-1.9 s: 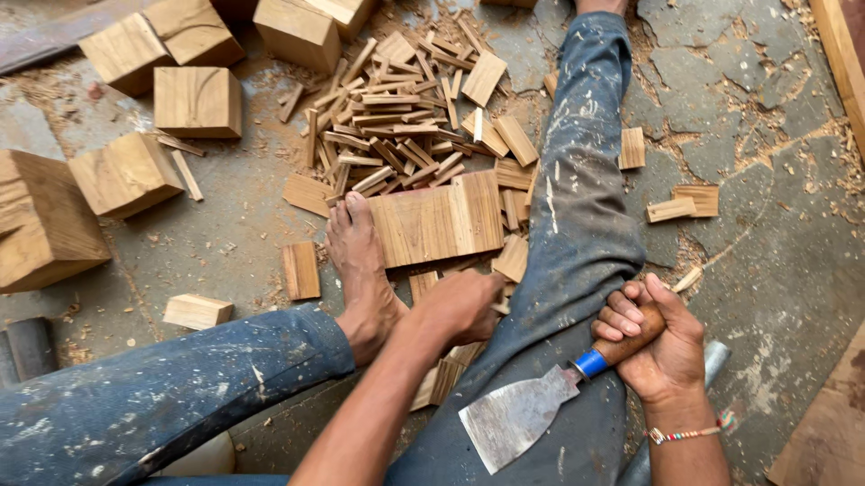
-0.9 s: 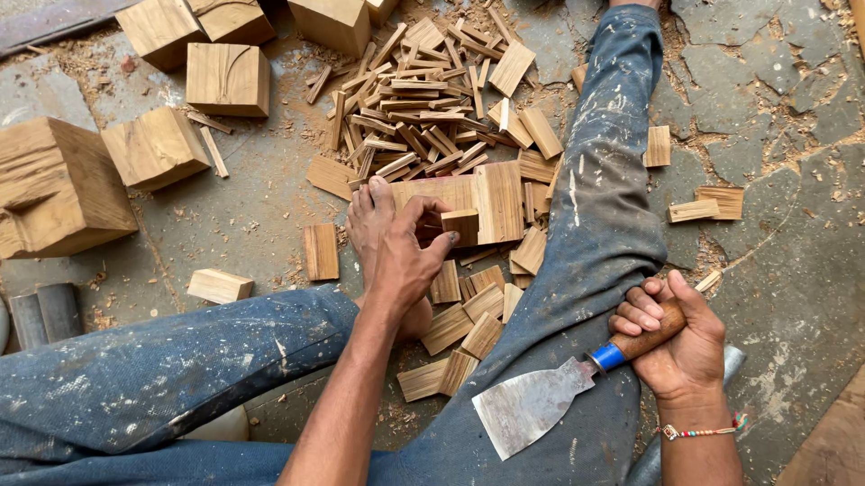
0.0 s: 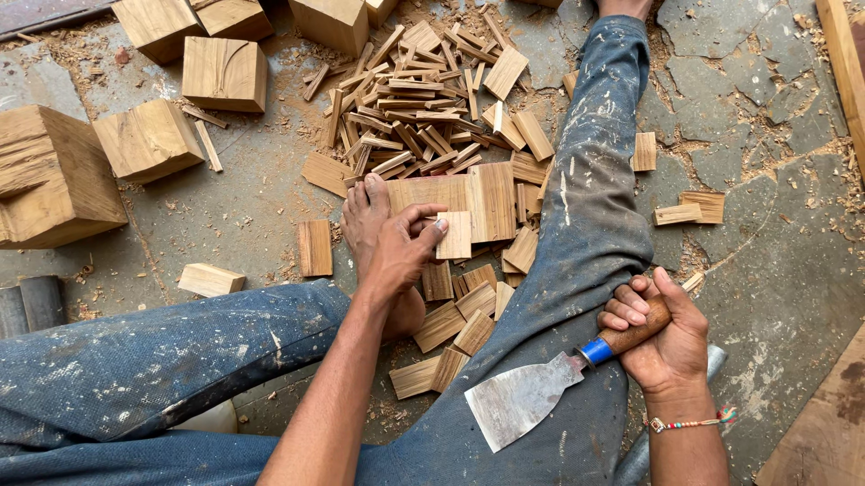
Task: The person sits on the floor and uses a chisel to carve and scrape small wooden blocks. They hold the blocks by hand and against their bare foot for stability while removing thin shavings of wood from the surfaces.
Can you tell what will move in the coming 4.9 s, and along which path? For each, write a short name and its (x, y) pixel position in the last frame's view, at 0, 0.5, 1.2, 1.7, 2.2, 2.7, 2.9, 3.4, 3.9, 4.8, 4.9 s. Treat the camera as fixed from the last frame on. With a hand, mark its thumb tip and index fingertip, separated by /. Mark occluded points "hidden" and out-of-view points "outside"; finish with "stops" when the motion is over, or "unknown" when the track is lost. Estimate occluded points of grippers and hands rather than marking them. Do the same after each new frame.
wide chisel with wooden handle and blue collar: (587, 355) (591, 347) (527, 186) (518, 172) (521, 192) (547, 185) (515, 183) (507, 205) (505, 218) (588, 210) (572, 217)
small flat wooden block: (454, 235) (448, 229) (436, 228) (442, 216) (444, 216) (448, 218) (441, 217) (445, 212) (415, 207) (416, 196) (436, 210)
left hand: (446, 221)/(436, 205) (451, 223)/(425, 207) (434, 227)/(426, 213) (438, 228)/(394, 188) (436, 221)/(414, 196) (436, 228)/(426, 209) (436, 228)/(399, 188) (435, 217)/(428, 202) (415, 212)/(401, 188) (417, 198)/(420, 185) (429, 214)/(437, 200)
right hand: (666, 272)/(647, 287) (706, 255)/(695, 302) (471, 152)/(480, 180) (467, 143)/(476, 178) (478, 147)/(492, 183) (486, 149)/(493, 185) (473, 152)/(483, 187) (495, 147)/(503, 185) (533, 180)/(527, 207) (647, 161)/(642, 202) (637, 172)/(633, 215)

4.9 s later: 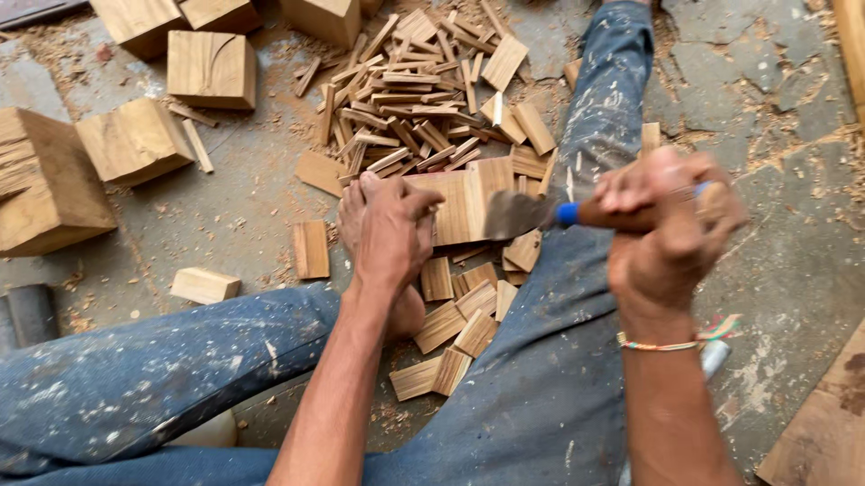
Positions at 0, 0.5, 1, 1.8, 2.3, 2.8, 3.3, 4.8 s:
wide chisel with wooden handle and blue collar: (573, 213) (546, 228) (520, 195) (461, 195) (465, 190) (491, 169) (490, 183) (438, 182)
left hand: (426, 211)/(434, 197) (438, 228)/(438, 210) (436, 225)/(431, 207) (439, 220)/(433, 202) (435, 219)/(428, 201) (439, 215)/(434, 202) (429, 221)/(429, 210) (429, 216)/(424, 200)
right hand: (640, 166)/(636, 211) (606, 178)/(605, 209) (568, 125)/(566, 174) (458, 121)/(473, 166) (449, 102)/(468, 147) (429, 120)/(452, 162) (421, 141)/(447, 184) (412, 91)/(448, 135)

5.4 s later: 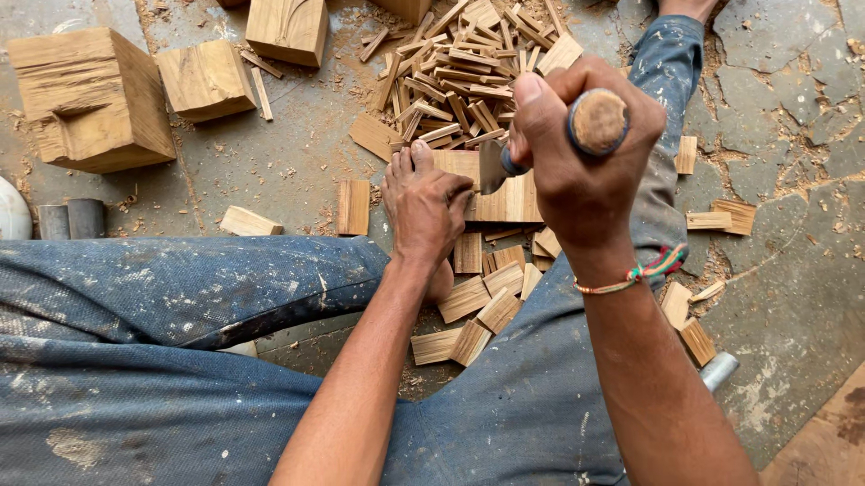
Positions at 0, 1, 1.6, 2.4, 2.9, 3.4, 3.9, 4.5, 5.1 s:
wide chisel with wooden handle and blue collar: (511, 159) (528, 165) (508, 152) (492, 158) (496, 158) (491, 157) (506, 149) (534, 126) (568, 147)
left hand: (469, 194)/(466, 181) (467, 194)/(464, 182) (466, 198)/(464, 186) (467, 196)/(463, 183) (468, 194)/(464, 181) (468, 196)/(462, 183) (464, 185)/(473, 169) (466, 192)/(457, 179) (453, 182)/(450, 171)
right hand: (524, 69)/(533, 126) (497, 135)/(509, 159) (525, 65)/(536, 124) (484, 82)/(496, 131) (494, 78)/(509, 132) (484, 80)/(497, 130) (513, 69)/(527, 122) (471, 78)/(494, 115) (620, 74)/(625, 130)

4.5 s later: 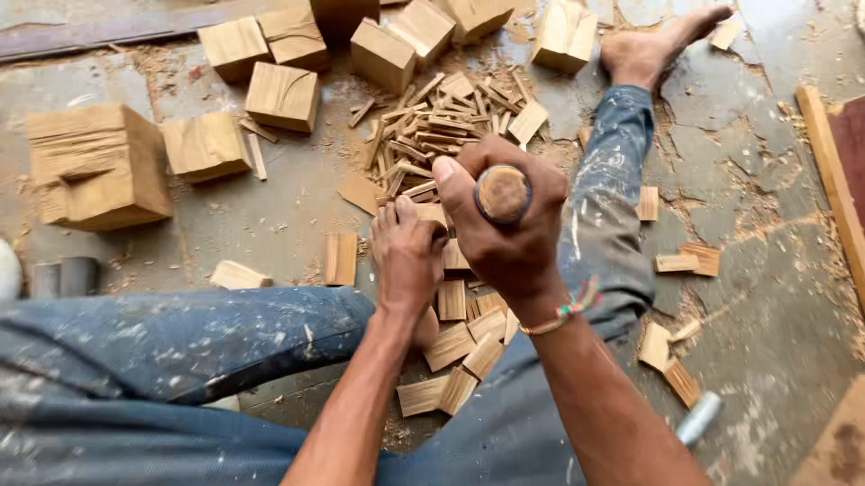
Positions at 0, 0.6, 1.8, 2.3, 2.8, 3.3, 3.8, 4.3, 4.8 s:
wide chisel with wooden handle and blue collar: (496, 197) (529, 212) (504, 195) (477, 213) (483, 204) (513, 194) (494, 230) (470, 215) (459, 218)
small flat wooden block: hidden (437, 238) (455, 252) (446, 248) (455, 231) (446, 237) (436, 243) (429, 247) (427, 245)
left hand: (447, 247)/(439, 236) (436, 237)/(433, 227) (457, 256)/(458, 250) (449, 253)/(449, 241) (455, 237)/(455, 230) (448, 236)/(444, 226) (436, 247)/(435, 237) stops
right hand: (442, 160)/(462, 188) (566, 154)/(575, 198) (530, 117)/(554, 163) (485, 138)/(501, 186) (496, 122)/(509, 174) (458, 149)/(475, 172) (511, 184)/(519, 222) (485, 139)/(498, 189) (467, 148)/(483, 198)

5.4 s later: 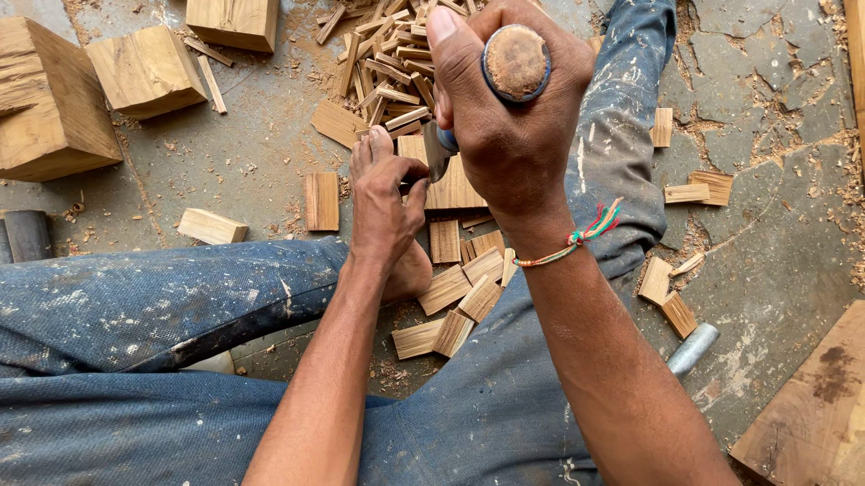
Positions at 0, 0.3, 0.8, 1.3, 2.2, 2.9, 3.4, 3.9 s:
wide chisel with wooden handle and blue collar: (447, 140) (476, 125) (478, 69) (477, 108) (591, 339) (594, 321) (591, 320) hidden
small flat wooden block: (414, 181) (440, 160) hidden hidden (423, 125) hidden hidden hidden
thin split wooden strip: hidden hidden hidden hidden (452, 172) (460, 136) (466, 108) hidden
left hand: (424, 185)/(423, 175) (440, 172)/(443, 156) (430, 170)/(421, 151) (436, 160)/(432, 148) (421, 108)/(418, 103) (510, 208)/(483, 184) (477, 164)/(462, 154) (478, 122)/(472, 94)
right hand: (444, 21)/(458, 86) (488, 41)/(501, 99) (421, 3)/(442, 50) (475, 64)/(498, 71) (700, 252)/(687, 287) (687, 242)/(672, 271) (683, 242)/(667, 271) (672, 252)/(651, 274)

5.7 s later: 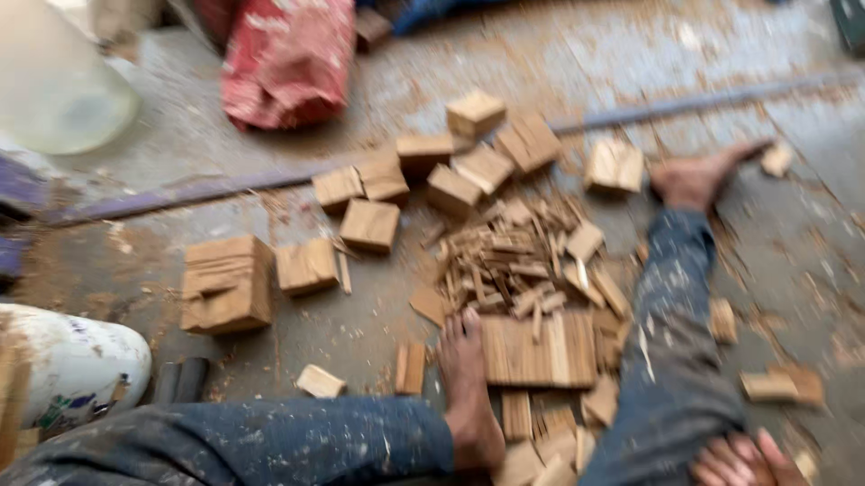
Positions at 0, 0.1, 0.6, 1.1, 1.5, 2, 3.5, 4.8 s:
left hand: (473, 321)/(468, 317) (470, 327)/(470, 311) (470, 348)/(459, 322) (473, 340)/(470, 333) (469, 341)/(462, 336) (472, 346)/(468, 340) (472, 349)/(475, 312) outside
right hand: (747, 439)/(733, 459) (758, 445)/(743, 465) (772, 450)/(755, 474) (783, 454)/(765, 478) (786, 456)/(764, 476) (785, 452)/(761, 474) (793, 459)/(766, 472) outside

